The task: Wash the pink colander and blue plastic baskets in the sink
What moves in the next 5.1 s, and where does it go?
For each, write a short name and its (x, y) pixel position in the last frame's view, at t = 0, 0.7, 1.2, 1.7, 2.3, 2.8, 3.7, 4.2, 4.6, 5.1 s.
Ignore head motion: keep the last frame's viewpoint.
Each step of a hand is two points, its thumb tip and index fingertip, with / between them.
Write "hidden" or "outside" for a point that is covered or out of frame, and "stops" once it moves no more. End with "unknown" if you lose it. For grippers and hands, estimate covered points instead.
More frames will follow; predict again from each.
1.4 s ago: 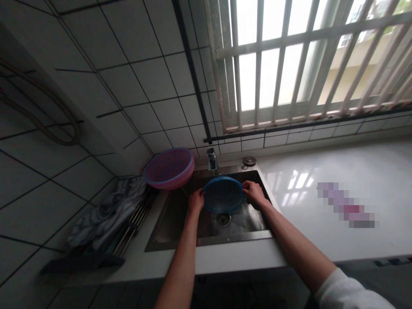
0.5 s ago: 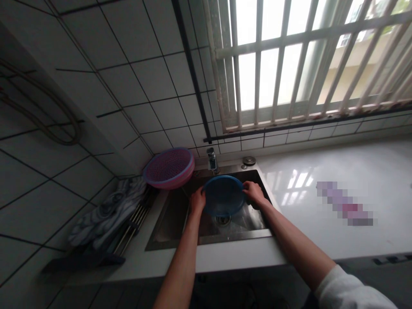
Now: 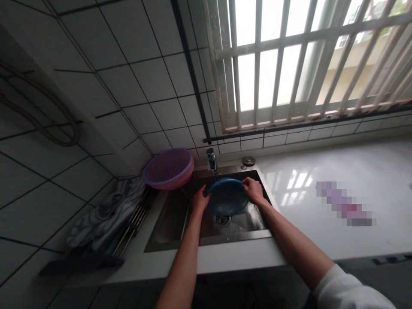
small green cleaning cloth: hidden hidden hidden hidden hidden hidden hidden (235, 203) (236, 192) (234, 187)
left hand: (210, 195)/(206, 185) (209, 187)/(207, 185) (204, 192)/(203, 189) (205, 188)/(204, 184) (209, 161)/(204, 151) (216, 170)/(206, 156) (214, 188)/(215, 184) (215, 184)/(216, 183) (210, 187)/(209, 183) (209, 186)/(208, 182)

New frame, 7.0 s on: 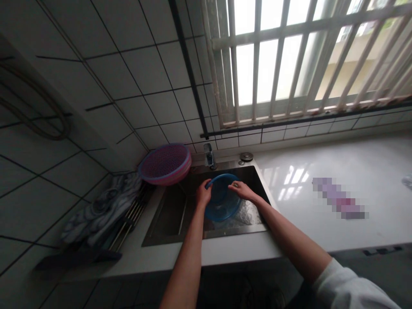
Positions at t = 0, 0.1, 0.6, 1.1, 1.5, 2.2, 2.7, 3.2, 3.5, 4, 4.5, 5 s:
blue plastic basket: (223, 198) (223, 198) (224, 199) (225, 199) (224, 203) (228, 209) (229, 210) (224, 204) (227, 210) (221, 204) (224, 206) (225, 203)
small green cleaning cloth: (233, 185) (234, 194) (238, 183) (238, 184) (236, 187) (228, 185) (222, 186) (233, 182) (219, 185) (232, 180) (221, 182) (233, 182)
left hand: (211, 184)/(211, 179) (212, 185)/(212, 179) (213, 185)/(213, 180) (214, 185)/(215, 180) (214, 187)/(215, 183) (221, 191)/(225, 186) (218, 194)/(224, 189) (212, 186)/(213, 181) (216, 191)/(221, 189) (208, 185)/(207, 180) (213, 188)/(216, 182) (208, 187)/(208, 182)
right hand: (228, 186)/(231, 191) (231, 198)/(234, 198) (236, 182)/(239, 189) (235, 181)/(235, 184) (238, 174)/(233, 179) (231, 188)/(229, 184) (227, 191)/(222, 190) (235, 185)/(232, 183) (221, 192)/(218, 192) (232, 183)/(232, 183) (223, 187)/(221, 186) (234, 185)/(234, 184)

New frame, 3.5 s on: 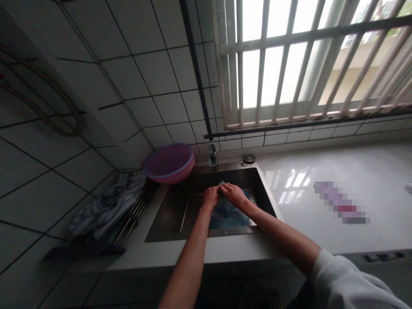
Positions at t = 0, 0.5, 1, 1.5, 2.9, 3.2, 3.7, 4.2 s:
blue plastic basket: (229, 210) (223, 204) (226, 206) (227, 203) (228, 206) (226, 198) (229, 205) (224, 197)
small green cleaning cloth: (221, 185) (235, 181) (224, 182) (236, 183) (228, 184) (236, 181) (229, 185) (235, 181)
left hand: (219, 192)/(224, 189) (211, 185)/(210, 180) (216, 188)/(219, 182) (210, 187)/(211, 183) (219, 188)/(224, 181) (211, 182)/(211, 177) (222, 188)/(228, 183) (204, 183)/(202, 181)
right hand: (224, 193)/(221, 192) (234, 184)/(234, 184) (225, 187)/(223, 186) (237, 186)/(236, 185) (232, 187)/(230, 187) (237, 181)/(240, 182) (232, 187)/(230, 187) (237, 180)/(238, 179)

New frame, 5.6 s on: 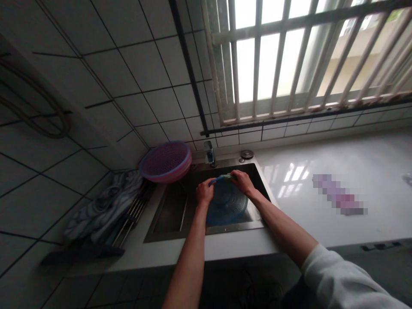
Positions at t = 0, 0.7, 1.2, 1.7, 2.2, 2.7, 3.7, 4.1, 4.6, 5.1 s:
blue plastic basket: (227, 202) (228, 203) (223, 192) (226, 202) (222, 192) (227, 203) (222, 191) (227, 202) (222, 191) (230, 199)
small green cleaning cloth: (227, 178) (225, 180) (238, 177) (225, 176) (236, 177) (223, 179) (236, 176) (226, 177) (238, 174) (226, 174)
left hand: (214, 182)/(215, 178) (216, 186)/(218, 181) (204, 183)/(203, 179) (209, 185)/(207, 173) (202, 182)/(199, 180) (218, 183)/(219, 179) (202, 182)/(201, 178) (215, 185)/(217, 175) (204, 183)/(200, 177) (215, 181)/(214, 174)
right hand: (232, 178)/(231, 176) (228, 183)/(228, 180) (240, 180)/(241, 178) (231, 180)/(227, 179) (239, 178)/(239, 177) (228, 181)/(225, 180) (240, 176)/(238, 173) (231, 182)/(226, 179) (241, 176)/(238, 173) (235, 175)/(231, 174)

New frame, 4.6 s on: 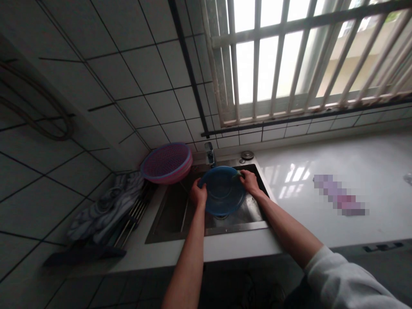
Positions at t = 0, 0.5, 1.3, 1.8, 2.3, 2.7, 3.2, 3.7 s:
blue plastic basket: (222, 191) (230, 200) (230, 201) (231, 201) (225, 187) (230, 201) (227, 194) (234, 191)
small green cleaning cloth: (238, 175) (227, 175) (230, 175) (232, 175) (239, 172) (232, 175) (237, 172) (237, 166)
left hand: (205, 184)/(201, 177) (216, 182)/(214, 174) (216, 184)/(213, 174) (218, 186)/(214, 173) (206, 179)/(203, 174) (217, 186)/(210, 172) (215, 180)/(212, 173) (216, 179)/(217, 177)

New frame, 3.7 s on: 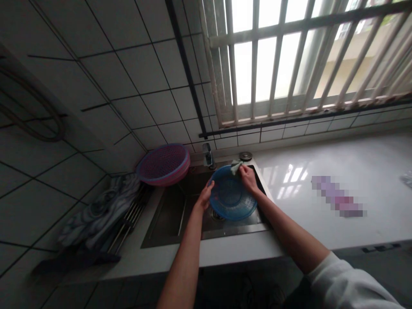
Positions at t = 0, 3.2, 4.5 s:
small green cleaning cloth: (236, 167) (229, 178) (228, 176)
right hand: (240, 168)/(237, 172) (225, 177)/(227, 177) (223, 177)/(224, 176)

